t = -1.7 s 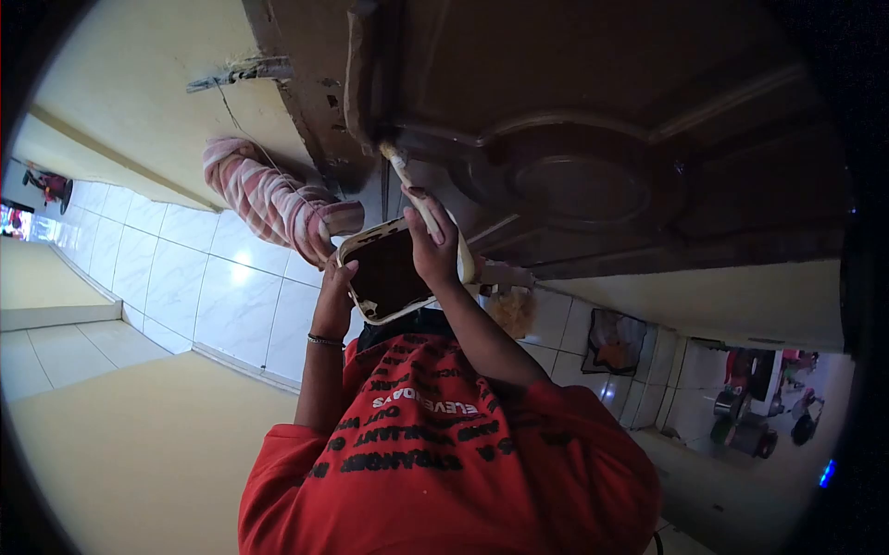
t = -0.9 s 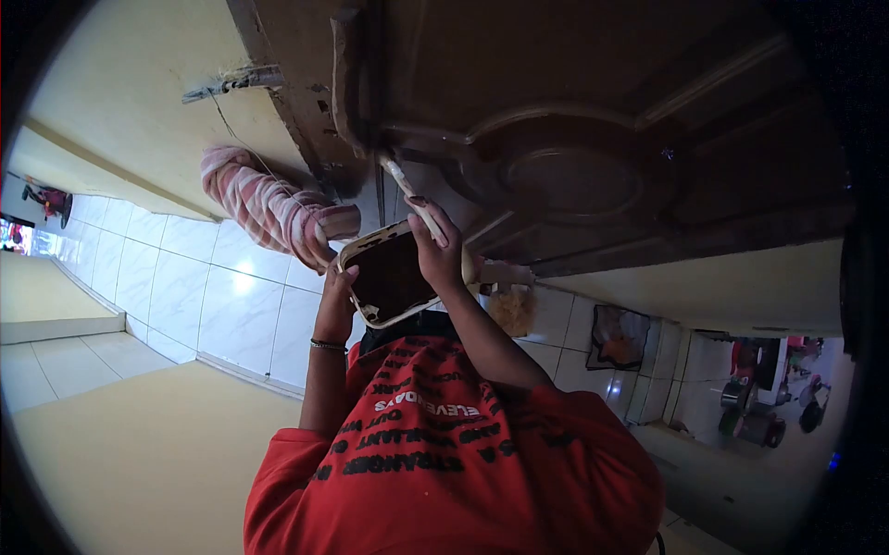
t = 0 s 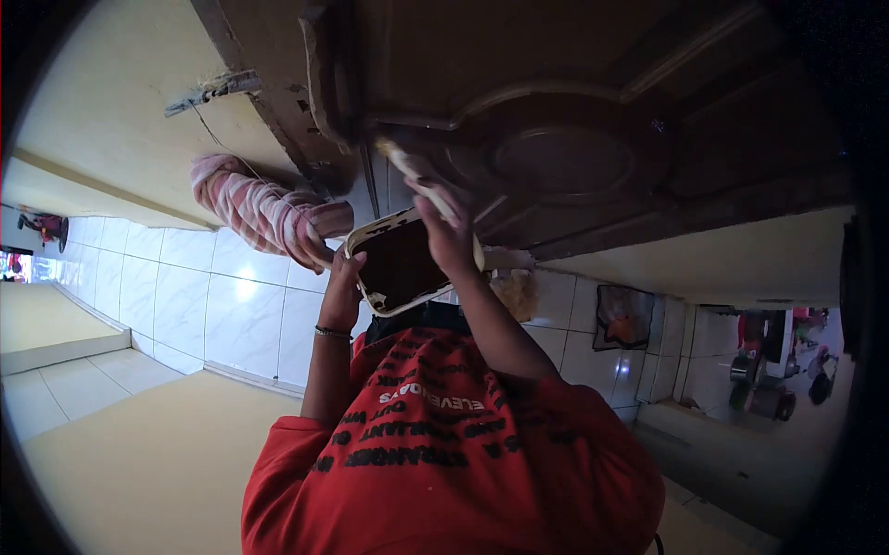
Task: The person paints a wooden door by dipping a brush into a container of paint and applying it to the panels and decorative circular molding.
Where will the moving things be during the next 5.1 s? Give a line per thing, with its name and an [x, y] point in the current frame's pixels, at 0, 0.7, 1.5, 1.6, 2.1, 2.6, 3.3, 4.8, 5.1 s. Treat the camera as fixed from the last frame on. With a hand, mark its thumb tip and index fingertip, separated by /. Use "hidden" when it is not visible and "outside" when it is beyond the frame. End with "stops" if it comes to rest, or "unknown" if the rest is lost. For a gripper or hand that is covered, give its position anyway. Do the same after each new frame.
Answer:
white plastic paint container: [406, 259] [420, 254] [411, 258] [409, 258] [435, 249] [418, 250] [406, 244] [393, 225] [389, 222]
wooden-handled paintbrush: [418, 179] [467, 193] [413, 174] [409, 171] [535, 199] [486, 200] [413, 127] [436, 178] [410, 133]
left hand: [359, 254]/[362, 235] [369, 248]/[373, 231] [364, 253]/[365, 235] [360, 254]/[362, 236] [382, 237]/[386, 220] [362, 245]/[366, 225] [347, 247]/[354, 225] [336, 231]/[340, 213] [333, 233]/[336, 213]
right hand: [418, 197]/[414, 180] [471, 212]/[463, 200] [416, 194]/[411, 178] [412, 190]/[408, 175] [545, 222]/[537, 211] [485, 214]/[483, 208] [415, 125]/[417, 125] [440, 183]/[440, 180] [414, 144]/[415, 140]

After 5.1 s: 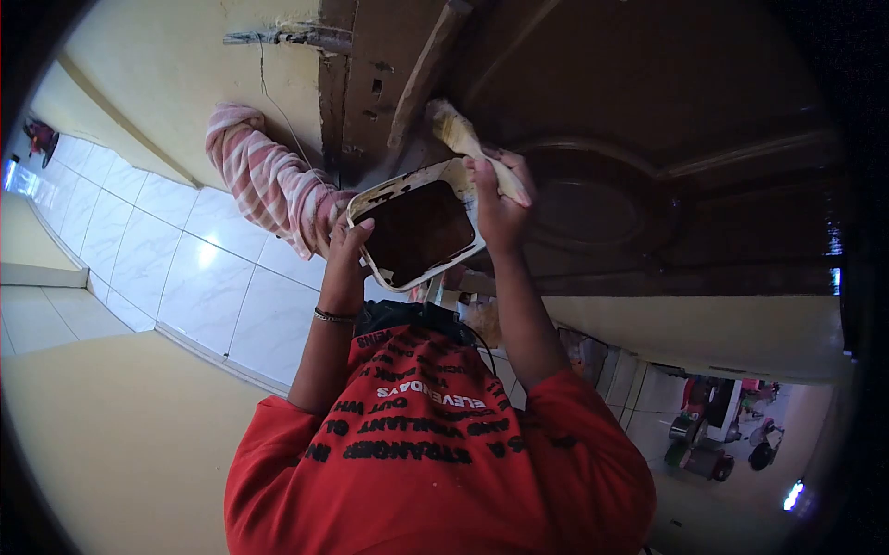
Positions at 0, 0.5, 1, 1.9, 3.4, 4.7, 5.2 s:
white plastic paint container: [420, 226] [418, 229] [420, 228] [420, 230] [418, 236] [412, 245] [409, 242]
wooden-handled paintbrush: [476, 150] [467, 149] [480, 139] [480, 184] [483, 146] [462, 160] [477, 196]
left hand: [364, 222]/[365, 203] [364, 223]/[366, 206] [363, 222]/[366, 203] [367, 223]/[367, 207] [366, 231]/[372, 212] [364, 236]/[379, 221] [361, 231]/[384, 219]
right hand: [477, 162]/[478, 157] [467, 154]/[472, 153] [473, 132]/[478, 135] [476, 196]/[483, 178] [480, 160]/[486, 156] [447, 175]/[460, 174] [468, 203]/[479, 201]

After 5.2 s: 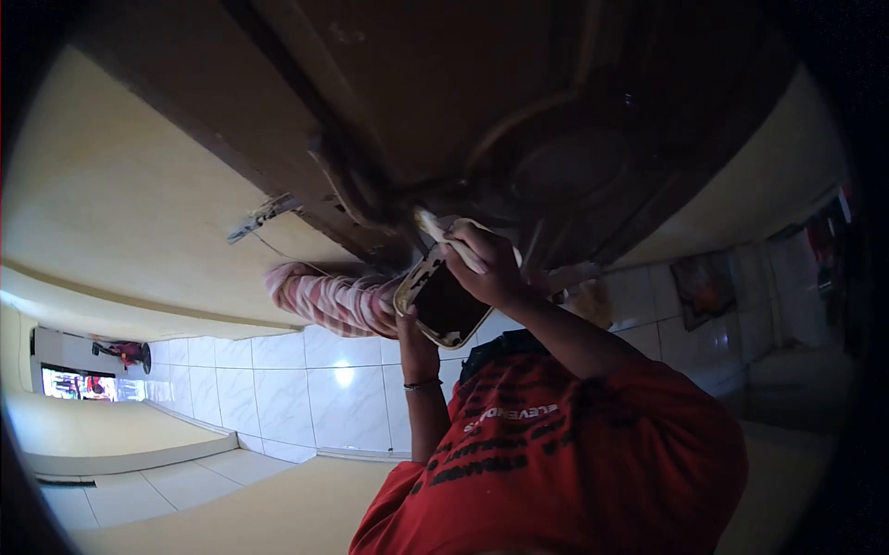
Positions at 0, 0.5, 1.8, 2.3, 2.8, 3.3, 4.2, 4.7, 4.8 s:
white plastic paint container: [449, 294] [449, 294] [458, 283] stops
wooden-handled paintbrush: [447, 239] [425, 222] [451, 176] [439, 190] [461, 199] [472, 211] [446, 223] [496, 218] [460, 225]
left hand: [405, 308]/[421, 288] [407, 307]/[421, 287] [417, 308]/[416, 292] [423, 304]/[421, 292] [423, 300]/[421, 287] [425, 298]/[422, 285] [429, 306]/[424, 292] [423, 301]/[420, 287] [422, 302]/[419, 287]
right hand: [444, 248]/[452, 241] [422, 222]/[428, 217] [436, 189]/[451, 180] [444, 198]/[447, 188] [460, 211]/[462, 204] [472, 220]/[474, 215] [447, 237]/[443, 226] [504, 234]/[499, 222] [466, 236]/[461, 226]

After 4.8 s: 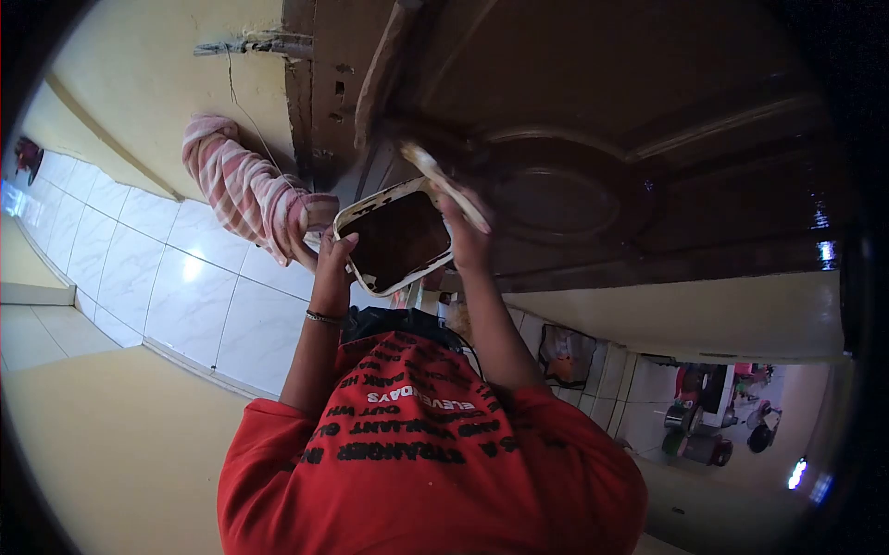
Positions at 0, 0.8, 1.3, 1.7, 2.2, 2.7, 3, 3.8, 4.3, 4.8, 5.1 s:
white plastic paint container: [400, 236] [407, 234] [410, 244] [415, 242] [415, 242] [407, 239] [416, 237] [411, 238] [419, 242] stops
wooden-handled paintbrush: [443, 183] [529, 163] [454, 122] [454, 133] [403, 134] [507, 112] [616, 132] [643, 189] [689, 219] [619, 189] [662, 182]
left hand: [351, 235]/[349, 217] [355, 235]/[352, 218] [362, 242]/[357, 226] [365, 240]/[360, 224] [366, 237]/[362, 222] [350, 241]/[350, 221] [361, 234]/[364, 216] [356, 238]/[359, 220] [367, 236]/[372, 221] [369, 232]/[378, 218] [369, 229]/[377, 216]
right hand: [443, 198]/[441, 185] [524, 171]/[535, 150] [451, 132]/[459, 122] [450, 143]/[453, 132] [428, 142]/[437, 131] [505, 126]/[507, 110] [609, 141]/[609, 128] [638, 201]/[647, 182] [705, 215]/[710, 220] [619, 185]/[631, 184] [662, 180]/[676, 181]

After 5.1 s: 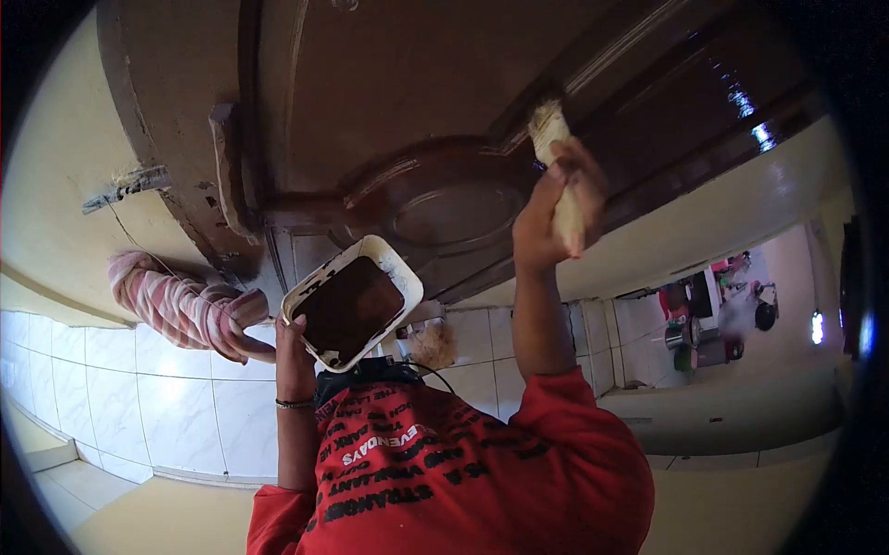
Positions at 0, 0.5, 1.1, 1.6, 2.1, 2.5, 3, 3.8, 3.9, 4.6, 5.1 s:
white plastic paint container: [351, 302] [350, 304] [350, 305] [356, 301] [375, 306] [405, 290] [418, 286] [406, 289] [392, 289] [373, 287] [354, 309]
wooden-handled paintbrush: [560, 172] [530, 195] [556, 187] [492, 214] [417, 275] [502, 239] [520, 193] [498, 179] [452, 185] [534, 185] [354, 224]
left hand: [299, 318]/[303, 298] [297, 318]/[300, 296] [300, 317]/[303, 297] [302, 314]/[305, 294] [329, 310]/[326, 286] [348, 293]/[351, 276] [363, 287]/[358, 268] [346, 295]/[350, 279] [344, 298]/[341, 278] [315, 302]/[327, 279] [311, 319]/[313, 296]
right hand: [560, 168]/[575, 166] [524, 193]/[531, 191] [539, 173]/[547, 168] [493, 199]/[509, 187] [402, 277]/[413, 265] [486, 238]/[493, 231] [514, 176]/[526, 180] [504, 159]/[515, 179] [439, 166]/[452, 187] [531, 170]/[537, 172] [339, 227]/[350, 223]

